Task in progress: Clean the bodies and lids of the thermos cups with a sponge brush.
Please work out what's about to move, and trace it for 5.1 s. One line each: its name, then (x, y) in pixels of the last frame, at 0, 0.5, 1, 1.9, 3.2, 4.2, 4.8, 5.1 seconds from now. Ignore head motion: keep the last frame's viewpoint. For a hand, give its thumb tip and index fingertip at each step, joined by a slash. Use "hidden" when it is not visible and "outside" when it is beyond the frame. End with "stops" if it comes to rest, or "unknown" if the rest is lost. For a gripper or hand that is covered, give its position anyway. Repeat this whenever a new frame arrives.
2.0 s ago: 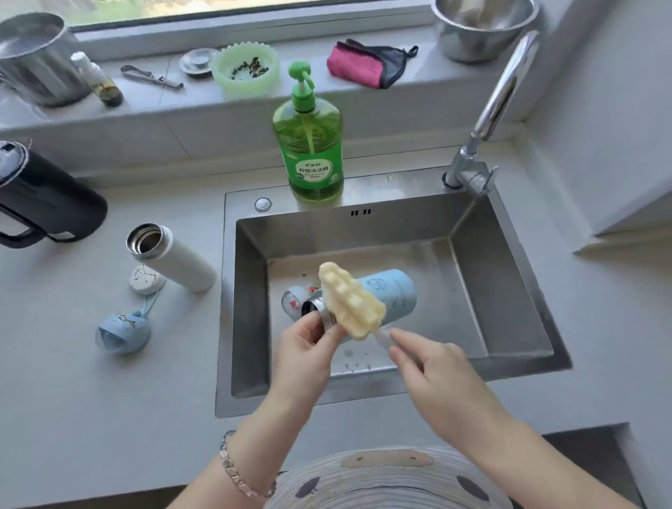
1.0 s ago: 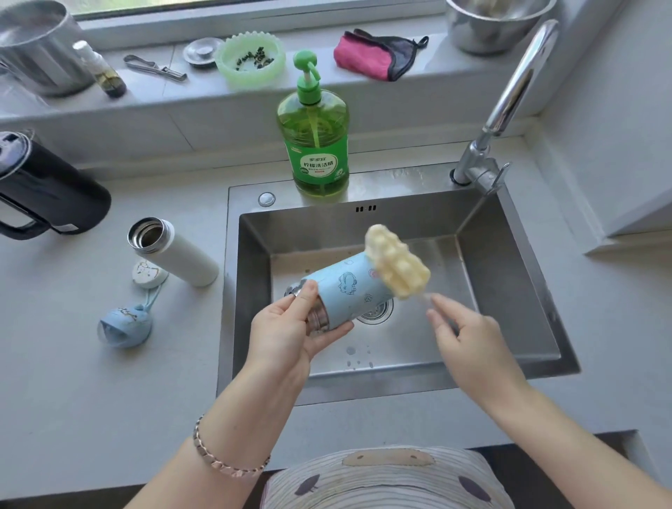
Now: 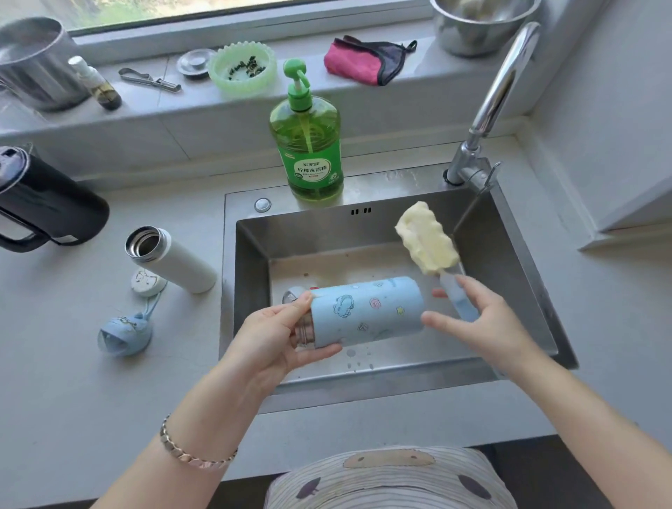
light blue patterned thermos body: (363, 313) (375, 339) (366, 306) (359, 288) (366, 320) (339, 294) (336, 261) (332, 277)
yellow sponge brush with blue handle: (432, 247) (414, 272) (347, 319) (349, 315) (424, 254) (390, 281) (350, 315) (410, 272)
left hand: (316, 294)/(330, 308) (325, 322)/(339, 327) (331, 340)/(337, 320) (311, 293)/(325, 298) (310, 296)/(328, 311) (317, 306)/(323, 293) (292, 271)/(302, 275) (270, 273)/(296, 280)
right hand: (420, 316)/(428, 276) (408, 356)/(408, 317) (377, 354)/(370, 368) (377, 353)/(374, 363) (399, 360)/(402, 293) (406, 311)/(395, 334) (383, 344)/(371, 363) (427, 305)/(413, 326)

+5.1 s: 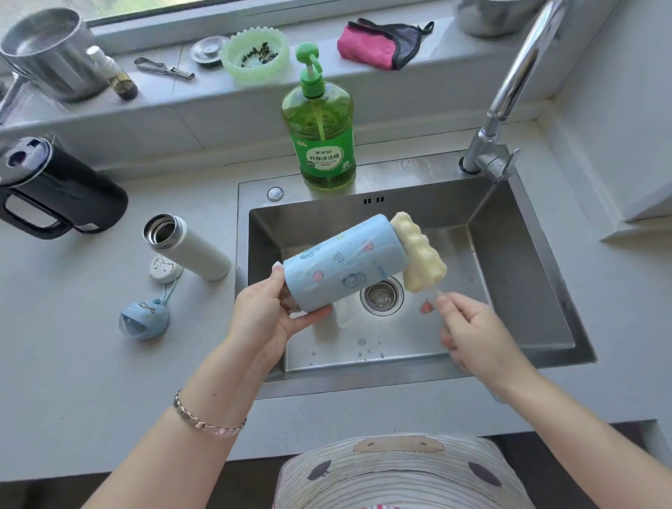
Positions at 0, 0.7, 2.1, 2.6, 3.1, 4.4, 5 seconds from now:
light blue patterned thermos body: (342, 264) (341, 286) (367, 326) (350, 301) (352, 330) (336, 305) (335, 312)
yellow sponge brush with blue handle: (421, 260) (408, 255) (405, 280) (397, 269) (391, 262) (400, 282) (406, 288)
left hand: (281, 260)/(306, 267) (295, 273)/(315, 294) (357, 296)/(338, 300) (375, 279)/(356, 277) (392, 329)/(355, 294) (341, 353)/(333, 283) (327, 350)/(340, 278)
right hand: (438, 293)/(423, 314) (430, 288)/(415, 313) (387, 372)/(389, 329) (368, 332)/(375, 313) (432, 301)/(414, 278) (442, 305)/(418, 287) (451, 302)/(421, 284)

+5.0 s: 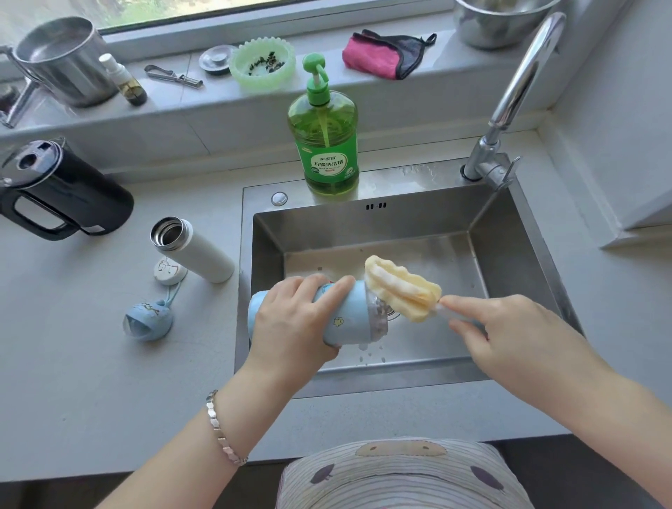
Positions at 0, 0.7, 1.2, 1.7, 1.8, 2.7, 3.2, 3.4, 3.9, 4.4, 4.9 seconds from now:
light blue patterned thermos body: (338, 315) (329, 296) (326, 310) (328, 309) (319, 307) (341, 350) (318, 329) (326, 345) (316, 325) (327, 328) (335, 341)
yellow sponge brush with blue handle: (408, 291) (388, 262) (371, 262) (379, 265) (374, 277) (406, 326) (396, 329) (399, 309) (384, 333) (383, 309) (382, 332)
left hand: (329, 352)/(343, 281) (366, 294)/(329, 257) (350, 299)/(322, 275) (358, 307)/(321, 266) (353, 304)/(316, 266) (342, 389)/(354, 311) (320, 367)/(327, 295) (326, 381)/(334, 307) (321, 359)/(323, 289) (331, 364)/(332, 293) (352, 380)/(346, 306)
right hand: (452, 305)/(423, 287) (411, 293)/(395, 279) (397, 293)/(392, 287) (402, 302)/(402, 296) (401, 311)/(392, 301) (416, 315)/(409, 311) (411, 327)/(413, 331) (415, 303)/(418, 313) (394, 334)/(407, 345) (386, 305)/(400, 316) (394, 331)/(408, 355)

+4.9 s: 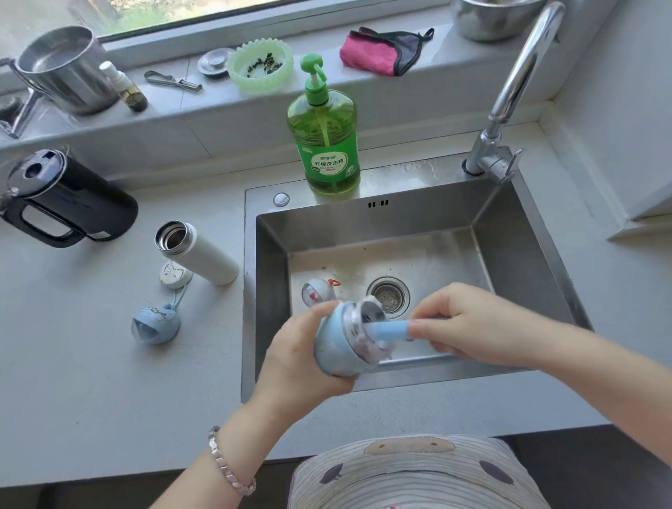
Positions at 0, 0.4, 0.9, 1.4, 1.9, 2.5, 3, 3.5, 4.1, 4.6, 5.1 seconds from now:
light blue patterned thermos body: (340, 340) (352, 349) (332, 338) (348, 340) (326, 331) (331, 334) (347, 345) (324, 333) (327, 341) (326, 334) (330, 336)
yellow sponge brush with blue handle: (386, 331) (387, 332) (392, 306) (387, 327) (391, 317) (400, 323) (402, 335) (381, 322) (388, 329) (364, 329) (367, 327)
left hand: (358, 379)/(351, 305) (364, 387)/(363, 313) (355, 377)/(342, 312) (374, 373)/(351, 307) (365, 355)/(323, 297) (359, 372)/(341, 303) (371, 385)/(361, 313) (345, 375)/(334, 310) (350, 383)/(339, 316) (366, 375)/(334, 303) (353, 371)/(335, 308)
right hand: (399, 329)/(413, 352) (393, 328)/(408, 351) (421, 288)/(413, 298) (407, 271)/(388, 319) (423, 272)/(400, 307) (435, 269)/(418, 308) (411, 292)/(400, 331) (391, 275)/(384, 315) (404, 277)/(395, 317) (371, 281)/(362, 323) (374, 286)/(366, 323)

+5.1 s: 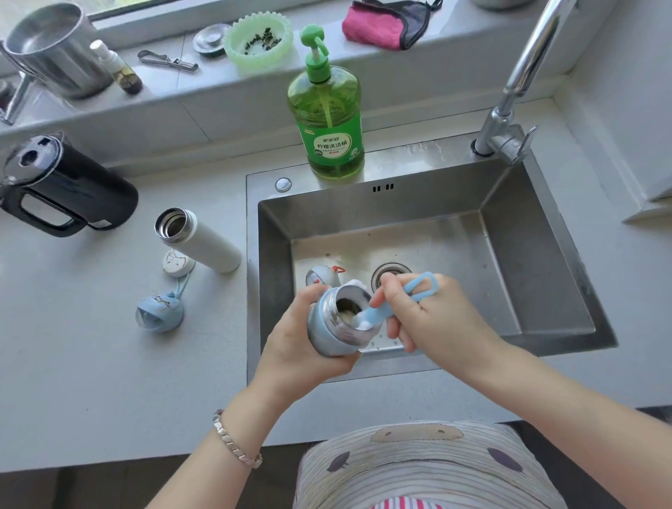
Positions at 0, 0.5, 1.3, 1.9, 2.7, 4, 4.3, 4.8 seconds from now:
light blue patterned thermos body: (336, 323) (342, 334) (316, 317) (338, 326) stops
yellow sponge brush with blue handle: (375, 314) (414, 278) (386, 263) (364, 244) (321, 282) (347, 291) (356, 284) (380, 310)
blue domed lid with loop strap: (160, 312) (160, 312) (160, 312) (160, 312) (169, 316) (335, 270) (315, 271) (315, 264)
left hand: (360, 358)/(341, 294) (346, 336)/(310, 319) (316, 320)/(313, 321) (323, 337)/(327, 309) (186, 320)/(155, 313) (360, 306)/(335, 274) (358, 298)/(328, 269) (354, 286)/(309, 249)
right hand: (382, 271)/(373, 309) (496, 233)/(473, 255) (429, 253)/(409, 256) (411, 271)/(399, 260) (364, 318)/(358, 316) (385, 324)/(368, 302) (398, 319)/(383, 296) (417, 347)/(403, 325)

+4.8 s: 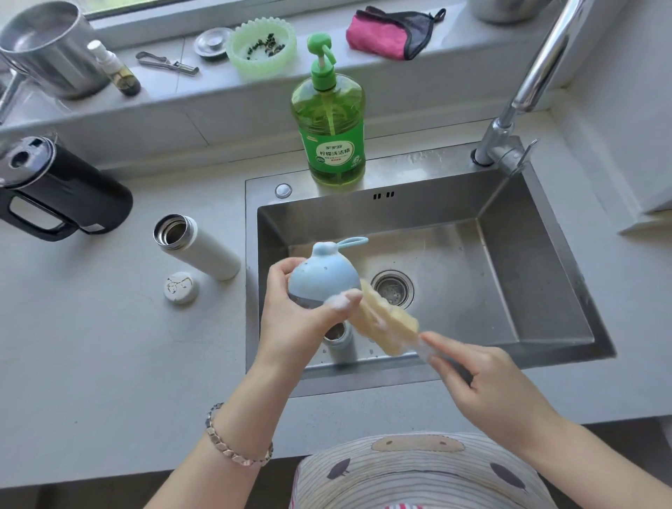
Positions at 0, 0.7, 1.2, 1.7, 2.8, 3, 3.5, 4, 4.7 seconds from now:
yellow sponge brush with blue handle: (387, 323) (394, 286) (385, 291) (389, 255) (382, 277) (381, 281) (373, 286) (387, 280) (419, 258)
blue domed lid with loop strap: (323, 277) (342, 287) (320, 273) (338, 263) (321, 272) (323, 274) (321, 282) (334, 283) (385, 308)
left hand: (364, 300)/(316, 260) (384, 321)/(351, 274) (358, 294)/(325, 262) (371, 289)/(333, 249) (364, 295)/(322, 258) (364, 295)/(327, 260) (367, 309)/(338, 244) (377, 312)/(341, 268) (411, 343)/(383, 294)
right hand: (426, 361)/(411, 339) (428, 336)/(410, 308) (423, 339)/(405, 310) (424, 301)/(408, 280) (417, 324)/(403, 299) (421, 330)/(405, 302) (412, 330)/(390, 308) (423, 332)/(406, 307) (398, 341)/(412, 285)

